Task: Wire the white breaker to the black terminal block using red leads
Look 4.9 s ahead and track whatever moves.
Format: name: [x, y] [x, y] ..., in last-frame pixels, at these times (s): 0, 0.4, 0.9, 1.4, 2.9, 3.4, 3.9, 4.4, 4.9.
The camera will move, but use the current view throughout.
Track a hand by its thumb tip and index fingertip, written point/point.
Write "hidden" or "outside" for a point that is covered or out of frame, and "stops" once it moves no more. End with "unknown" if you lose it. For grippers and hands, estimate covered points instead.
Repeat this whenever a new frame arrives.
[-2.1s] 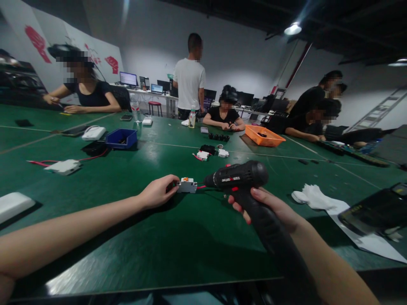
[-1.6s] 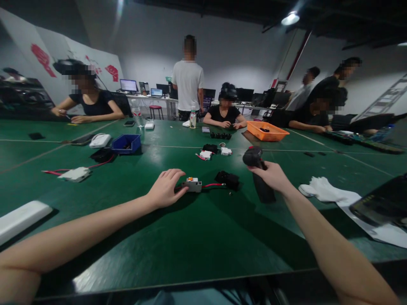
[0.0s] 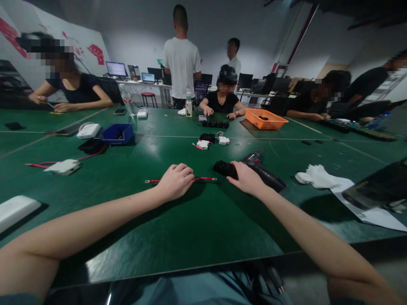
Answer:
black terminal block: [225, 169] [230, 171] [229, 179] [224, 180] [225, 182] [225, 182] [225, 182] [219, 180] [218, 181]
right hand: [229, 177]/[230, 164] [237, 163]/[238, 161] [233, 166]/[235, 175] [230, 169]/[231, 179] [238, 172]/[234, 172] [239, 173]/[239, 174] [233, 167]/[231, 166] [214, 176]/[214, 177] [212, 176]/[212, 178]

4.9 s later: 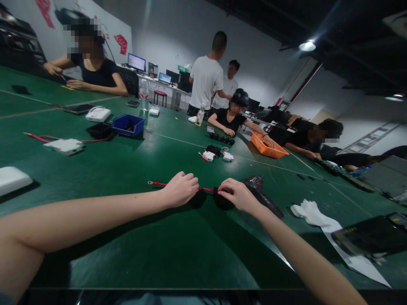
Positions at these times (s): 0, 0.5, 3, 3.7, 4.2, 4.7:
black cordless drill: [257, 188] [255, 185] [274, 191] stops
right hand: [220, 192]/[219, 193] [247, 186]/[254, 181] [272, 187]/[259, 197] unknown

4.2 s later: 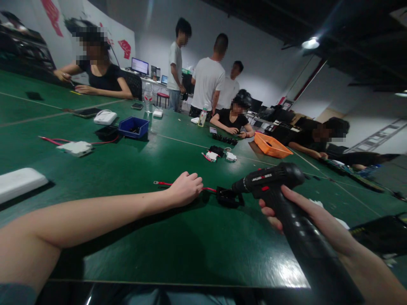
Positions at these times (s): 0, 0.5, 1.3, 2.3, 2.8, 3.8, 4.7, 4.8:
black cordless drill: [277, 191] [279, 191] [289, 188] [313, 193] [307, 187] [266, 192] [262, 196] [262, 197]
right hand: [274, 188]/[260, 195] [272, 190]/[261, 196] [274, 187]/[260, 195] [279, 191]/[262, 198] [276, 191]/[269, 188] [265, 199]/[260, 185] [261, 202]/[258, 188] [262, 202]/[257, 188]

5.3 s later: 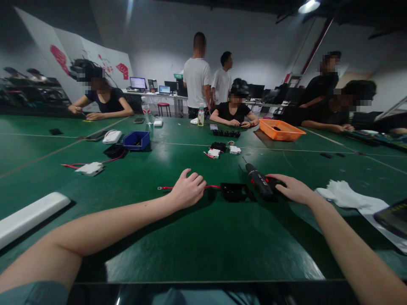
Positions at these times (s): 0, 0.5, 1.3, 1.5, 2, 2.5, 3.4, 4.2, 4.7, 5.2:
white breaker with red leads attached: hidden hidden hidden hidden hidden [187, 180] [184, 181] [146, 180] stops
black terminal block: [235, 191] [235, 191] [235, 191] [235, 191] [235, 191] [233, 192] [230, 187] [168, 153] stops
left hand: [203, 189]/[203, 186] [203, 189]/[202, 188] [204, 189]/[200, 189] [204, 189]/[200, 189] [205, 190]/[207, 186] [214, 196]/[228, 188] [212, 188]/[221, 184] [167, 159]/[160, 159] [165, 156]/[159, 151] [167, 160]/[168, 149]
right hand: [274, 185]/[266, 176] [268, 180]/[263, 176] [259, 191]/[256, 172] [258, 189]/[255, 172] [257, 187]/[255, 170] [257, 187]/[255, 170] [257, 187]/[256, 170] [257, 187]/[256, 170] [257, 187]/[256, 170] [234, 175]/[235, 162]

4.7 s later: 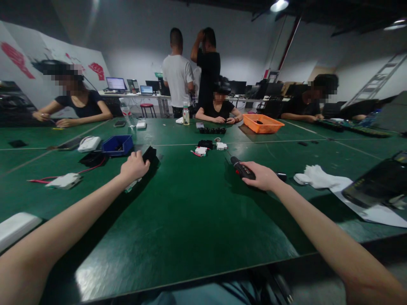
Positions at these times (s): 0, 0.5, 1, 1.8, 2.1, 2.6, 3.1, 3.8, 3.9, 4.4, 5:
white breaker: [201, 151] [201, 151] [201, 151] [201, 151] [201, 151] [199, 151] [200, 151] [203, 182] [204, 198] stops
short red lead: hidden hidden hidden hidden hidden hidden hidden [197, 148] [197, 148] [198, 147] [200, 176]
left hand: [150, 159]/[142, 154] [152, 163]/[153, 151] [150, 162]/[153, 150] [149, 161]/[147, 149] [148, 159]/[143, 152] [148, 162]/[146, 155] [149, 161]/[147, 154] [147, 166]/[148, 150] [147, 166]/[148, 151] [148, 163]/[148, 154] [152, 160]/[147, 155]
right hand: [243, 179]/[240, 164] [220, 170]/[220, 158] [194, 155]/[194, 153] [204, 199]/[205, 199] [196, 180]/[197, 178] [199, 153]/[200, 154] [200, 156]/[199, 150] [200, 182]/[202, 180] [200, 172]/[202, 170] [201, 150]/[201, 148] [201, 174]/[202, 176]

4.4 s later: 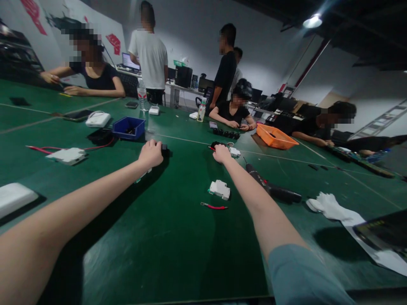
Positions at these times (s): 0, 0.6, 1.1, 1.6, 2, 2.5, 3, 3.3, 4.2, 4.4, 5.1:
white breaker with red leads attached: [143, 175] [143, 175] [143, 175] [143, 175] [143, 175] [143, 175] [143, 175] [151, 172] [155, 171] [168, 166] [214, 156]
black terminal block: [165, 151] [164, 151] [166, 154] [166, 154] [166, 154] [166, 154] [166, 154] [166, 154] [161, 158] [174, 154] [216, 149]
short red lead: [212, 148] [214, 180] [221, 195] stops
black terminal block: [217, 145] [217, 145] [217, 145] [217, 149] [223, 182] [235, 185] stops
left hand: [160, 154]/[161, 144] [164, 152]/[160, 145] [168, 154]/[164, 143] [171, 152]/[163, 147] [171, 152]/[163, 147] [173, 152]/[163, 153] [172, 157]/[162, 149] [151, 177]/[150, 168] [154, 163]/[155, 153] [169, 159]/[169, 150] [214, 149]/[213, 145]
right hand: [215, 152]/[215, 149] [216, 179]/[216, 180] [217, 159]/[218, 153] [217, 154]/[218, 147] [225, 187]/[222, 175] [236, 191]/[237, 180] stops

